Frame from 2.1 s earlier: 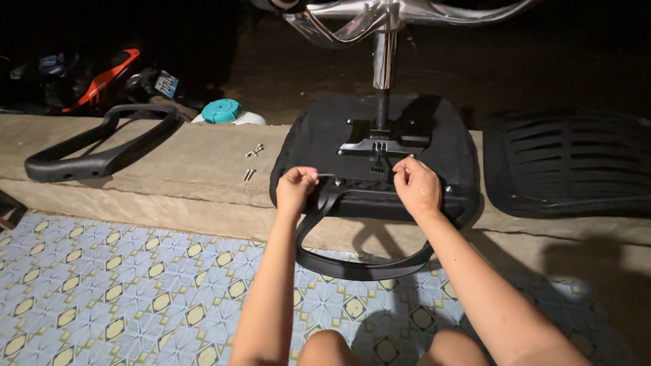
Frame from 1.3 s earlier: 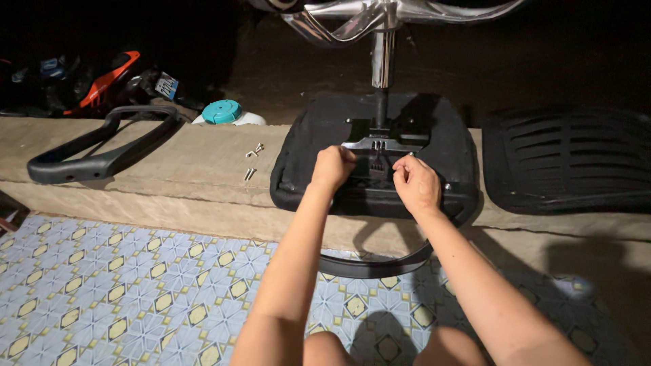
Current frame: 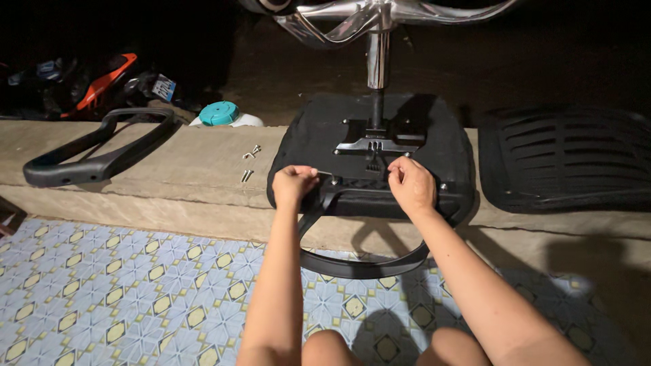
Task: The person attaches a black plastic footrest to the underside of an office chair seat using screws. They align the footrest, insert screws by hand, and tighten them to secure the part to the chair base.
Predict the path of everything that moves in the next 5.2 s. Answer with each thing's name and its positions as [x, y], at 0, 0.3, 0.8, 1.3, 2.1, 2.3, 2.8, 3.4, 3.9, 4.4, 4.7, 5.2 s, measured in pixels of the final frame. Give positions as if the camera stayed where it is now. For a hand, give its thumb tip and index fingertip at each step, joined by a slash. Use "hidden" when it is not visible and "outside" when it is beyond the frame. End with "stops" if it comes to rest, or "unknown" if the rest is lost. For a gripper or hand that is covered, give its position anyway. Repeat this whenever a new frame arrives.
left hand: [314, 170]/[311, 171] [325, 167]/[309, 172] [345, 167]/[344, 161] [327, 192]/[322, 192] [341, 169]/[339, 166] [344, 174]/[355, 171] [319, 185]/[321, 179] [341, 160]/[339, 160] [335, 191]/[334, 186] [309, 170]/[307, 168] [334, 158]/[329, 158] [345, 187]/[340, 186]

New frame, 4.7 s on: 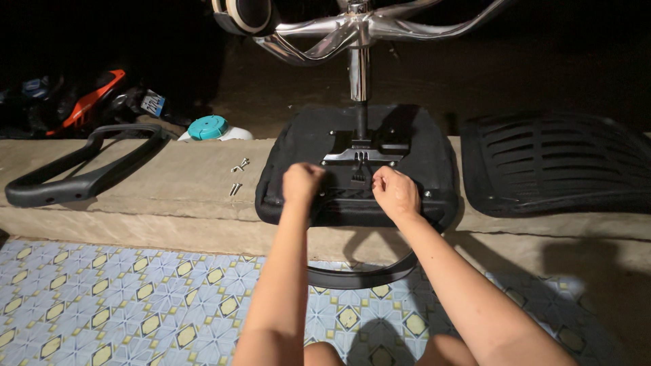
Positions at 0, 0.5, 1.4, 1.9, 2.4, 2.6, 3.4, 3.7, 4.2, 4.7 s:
left hand: [321, 170]/[317, 169] [332, 198]/[327, 198] [312, 172]/[311, 172] [338, 201]/[337, 197] [299, 192]/[300, 193] [305, 179]/[304, 180] [347, 203]/[340, 201] [320, 201]/[310, 187] [303, 183]/[303, 182] [329, 177]/[330, 174]

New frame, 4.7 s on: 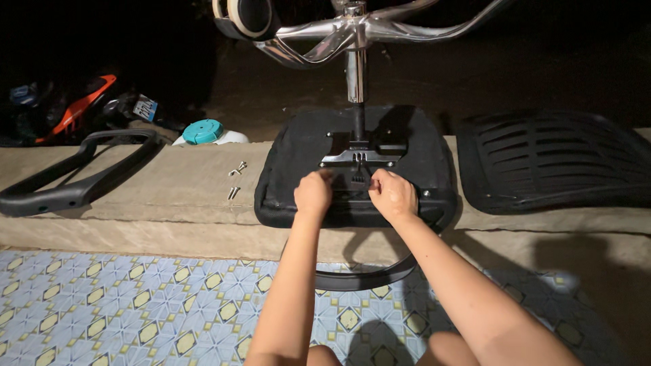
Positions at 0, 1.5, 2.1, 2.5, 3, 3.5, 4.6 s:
small metal hex key: hidden hidden hidden hidden [329, 195] [315, 198] [311, 191]
left hand: [328, 178]/[329, 175] [316, 178]/[304, 183] [327, 185]/[330, 177] [340, 197]/[343, 193] [341, 195]/[310, 185] [324, 200]/[304, 189] [308, 192]/[314, 189]

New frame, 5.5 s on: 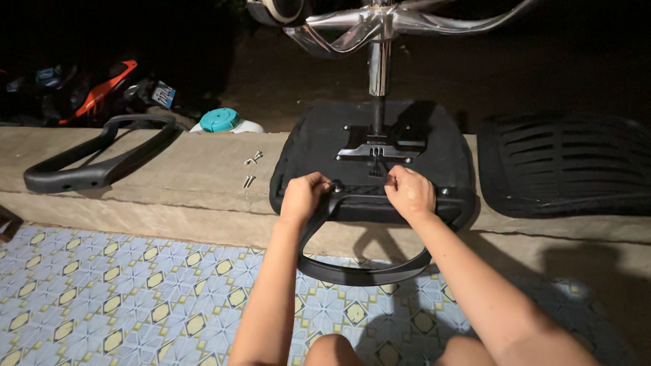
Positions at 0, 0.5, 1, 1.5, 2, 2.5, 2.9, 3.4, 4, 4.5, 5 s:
office chair seat with chrome wheeled base: [377, 133] [377, 133] [377, 133] [377, 133] [377, 133] [377, 133] [384, 143] [379, 152] [380, 174] [376, 181] [377, 188]
small metal hex key: [331, 184] [345, 179] [360, 174] [376, 168] [384, 139] [391, 131] [399, 136] [381, 132] hidden hidden hidden
left hand: [327, 185]/[327, 184] [318, 179]/[317, 176] [342, 231]/[347, 232] [376, 167]/[377, 169] [363, 130]/[368, 131] [379, 119]/[384, 126] [379, 108]/[394, 133] [370, 122]/[384, 131] [349, 183]/[365, 205] [354, 211]/[383, 227] [397, 211]/[408, 218]
right hand: [390, 181]/[392, 179] [390, 182]/[392, 179] [390, 179]/[392, 177] [397, 173]/[398, 170] [408, 142]/[409, 133] [425, 40]/[430, 12] [442, 5]/outside [441, 14]/outside [382, 37]/[375, 19] [377, 18]/[389, 24] [373, 45]/[380, 66]

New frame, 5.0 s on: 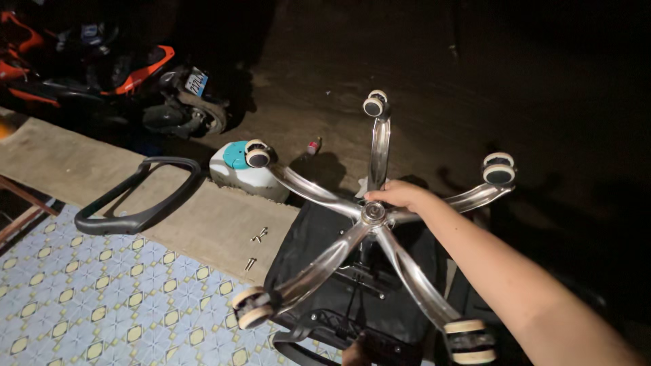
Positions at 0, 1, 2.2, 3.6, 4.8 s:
office chair seat with chrome wheeled base: [364, 252] [348, 263] [386, 228] [373, 244] [368, 257]
left hand: [356, 324]/[365, 326] [280, 320]/[270, 314] [260, 297]/[281, 299] [300, 310]/[299, 314] [297, 307]/[291, 305]
right hand: [365, 198]/[372, 202] [347, 184]/[363, 199] [367, 152]/[381, 169] [375, 182]/[386, 196] [362, 186]/[377, 197]

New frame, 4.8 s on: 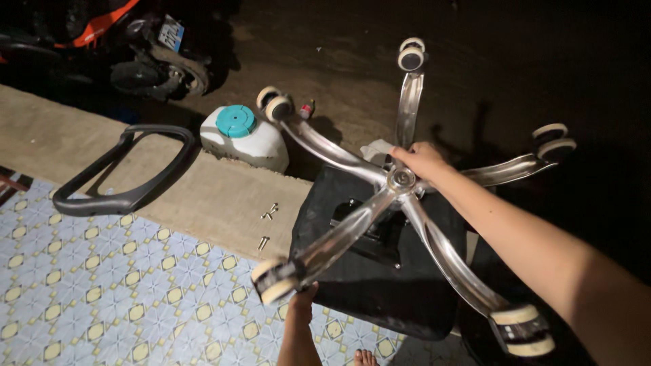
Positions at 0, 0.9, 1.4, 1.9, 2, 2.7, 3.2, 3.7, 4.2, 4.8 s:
black plastic loop armrest: [127, 170] [127, 170] [127, 170] [127, 170] [127, 170] [127, 170] [127, 170] [165, 178] [168, 186] [162, 178]
small metal hex key: hidden [278, 292] [236, 273] [185, 248] [149, 256] [83, 262] hidden hidden hidden hidden
left hand: [318, 276]/[309, 275] [288, 285]/[278, 283] [290, 232]/[293, 236] [190, 250]/[190, 239] [156, 252]/[158, 242] [89, 253]/[89, 248] [117, 222]/[87, 242] [126, 206]/[111, 232] [116, 214]/[104, 236] [91, 212]/[94, 220]
right hand: [392, 150]/[405, 162] [421, 153]/[433, 146] [415, 173]/[424, 155] [276, 173]/[288, 150] [230, 177]/[241, 153] [170, 212]/[174, 202] [194, 213]/[195, 192] [194, 206]/[192, 191] [195, 217]/[193, 209] [196, 206]/[196, 206]

